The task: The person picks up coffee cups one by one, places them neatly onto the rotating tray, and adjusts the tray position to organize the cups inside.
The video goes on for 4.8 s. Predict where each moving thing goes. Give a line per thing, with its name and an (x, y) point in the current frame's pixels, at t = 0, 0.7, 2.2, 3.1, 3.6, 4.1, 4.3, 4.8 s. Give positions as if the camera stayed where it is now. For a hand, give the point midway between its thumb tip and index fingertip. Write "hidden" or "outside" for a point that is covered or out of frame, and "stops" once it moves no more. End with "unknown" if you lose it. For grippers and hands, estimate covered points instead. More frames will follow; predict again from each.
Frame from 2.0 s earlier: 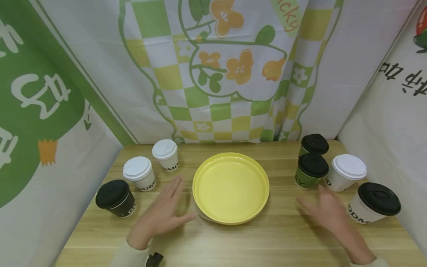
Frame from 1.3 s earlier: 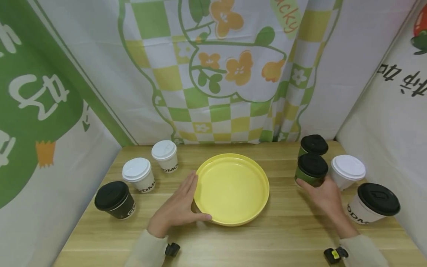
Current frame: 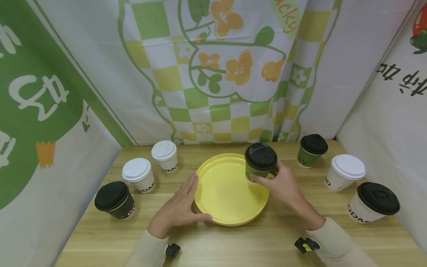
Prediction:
green cup with black lid: (260, 162) (216, 183) (209, 191) (207, 189) (205, 182) (206, 173) stops
right hand: (249, 167) (208, 187) (230, 187) (287, 171) (295, 164) (300, 158) stops

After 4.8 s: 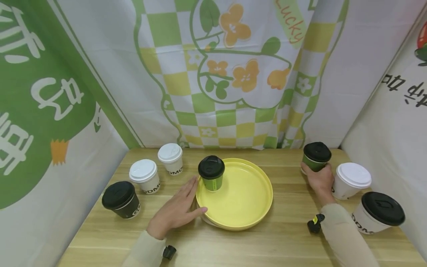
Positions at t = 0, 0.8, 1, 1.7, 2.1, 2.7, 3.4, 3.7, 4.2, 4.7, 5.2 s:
green cup with black lid: (316, 157) (279, 158) (266, 162) (229, 186) (219, 192) (212, 194) stops
right hand: (305, 161) (266, 161) (254, 166) (219, 189) (210, 195) (204, 196) (204, 194) (209, 196) (251, 188) (313, 182) (381, 190)

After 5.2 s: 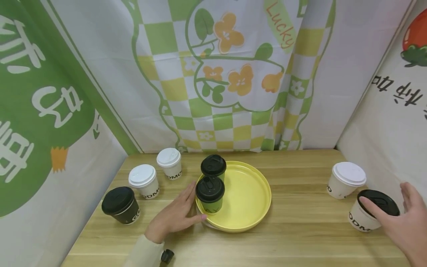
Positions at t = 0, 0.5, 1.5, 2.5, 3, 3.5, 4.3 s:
green cup with black lid: (213, 168) (218, 166) (225, 165) stops
green cup with black lid: (211, 195) (209, 190) (208, 181) stops
white cup with black lid: (373, 210) (374, 210) (358, 206) (254, 191) (228, 200) (222, 203) (219, 203)
right hand: (376, 187) (372, 206) (344, 201) (241, 190) (217, 199) (211, 201) (208, 201)

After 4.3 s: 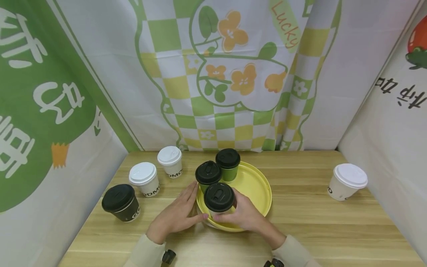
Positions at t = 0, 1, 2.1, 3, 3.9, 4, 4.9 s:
green cup with black lid: (228, 164) (231, 164) hidden (253, 169) stops
green cup with black lid: (208, 177) (210, 174) hidden (228, 164) stops
white cup with black lid: (220, 202) (217, 202) hidden (209, 181) stops
white cup with white lid: (347, 182) (347, 182) (346, 180) (328, 177) (262, 184) (256, 186) (237, 189)
right hand: (209, 201) (290, 201) (334, 181) (314, 177) (254, 183) (248, 185) (229, 189)

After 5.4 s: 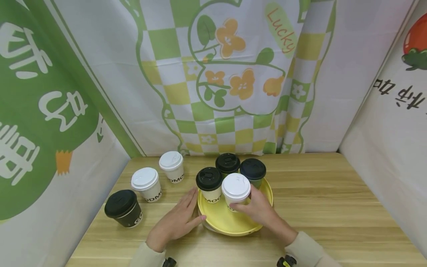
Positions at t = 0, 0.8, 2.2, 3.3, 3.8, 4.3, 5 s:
green cup with black lid: (253, 173) (253, 173) (254, 176) (258, 179) (259, 183) stops
green cup with black lid: (228, 165) (228, 165) (229, 165) (233, 165) (237, 165) stops
white cup with black lid: (210, 185) (210, 185) (210, 184) (211, 181) (213, 178) stops
black cup with black lid: (123, 208) (123, 208) (123, 208) (124, 209) (123, 208) (120, 210) (166, 194)
right hand: (228, 192) (260, 191) (256, 198) (253, 201) (250, 204) (257, 199) (255, 196)

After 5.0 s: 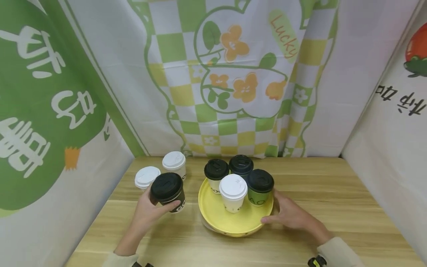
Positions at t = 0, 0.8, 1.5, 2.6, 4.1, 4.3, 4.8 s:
green cup with black lid: (260, 187) (260, 189) (260, 189) (260, 189) (256, 204) (254, 205) (252, 207)
green cup with black lid: (241, 167) (244, 167) (244, 167) (244, 167) (256, 176) (257, 177) (258, 179)
white cup with black lid: (216, 176) (219, 170) (219, 170) (219, 170) (234, 165) stops
black cup with black lid: (168, 192) (201, 187) (205, 188) (206, 191) (211, 175) (212, 173) (213, 171)
left hand: (169, 189) (199, 184) (204, 184) (204, 188) (139, 190) (142, 185) (146, 181)

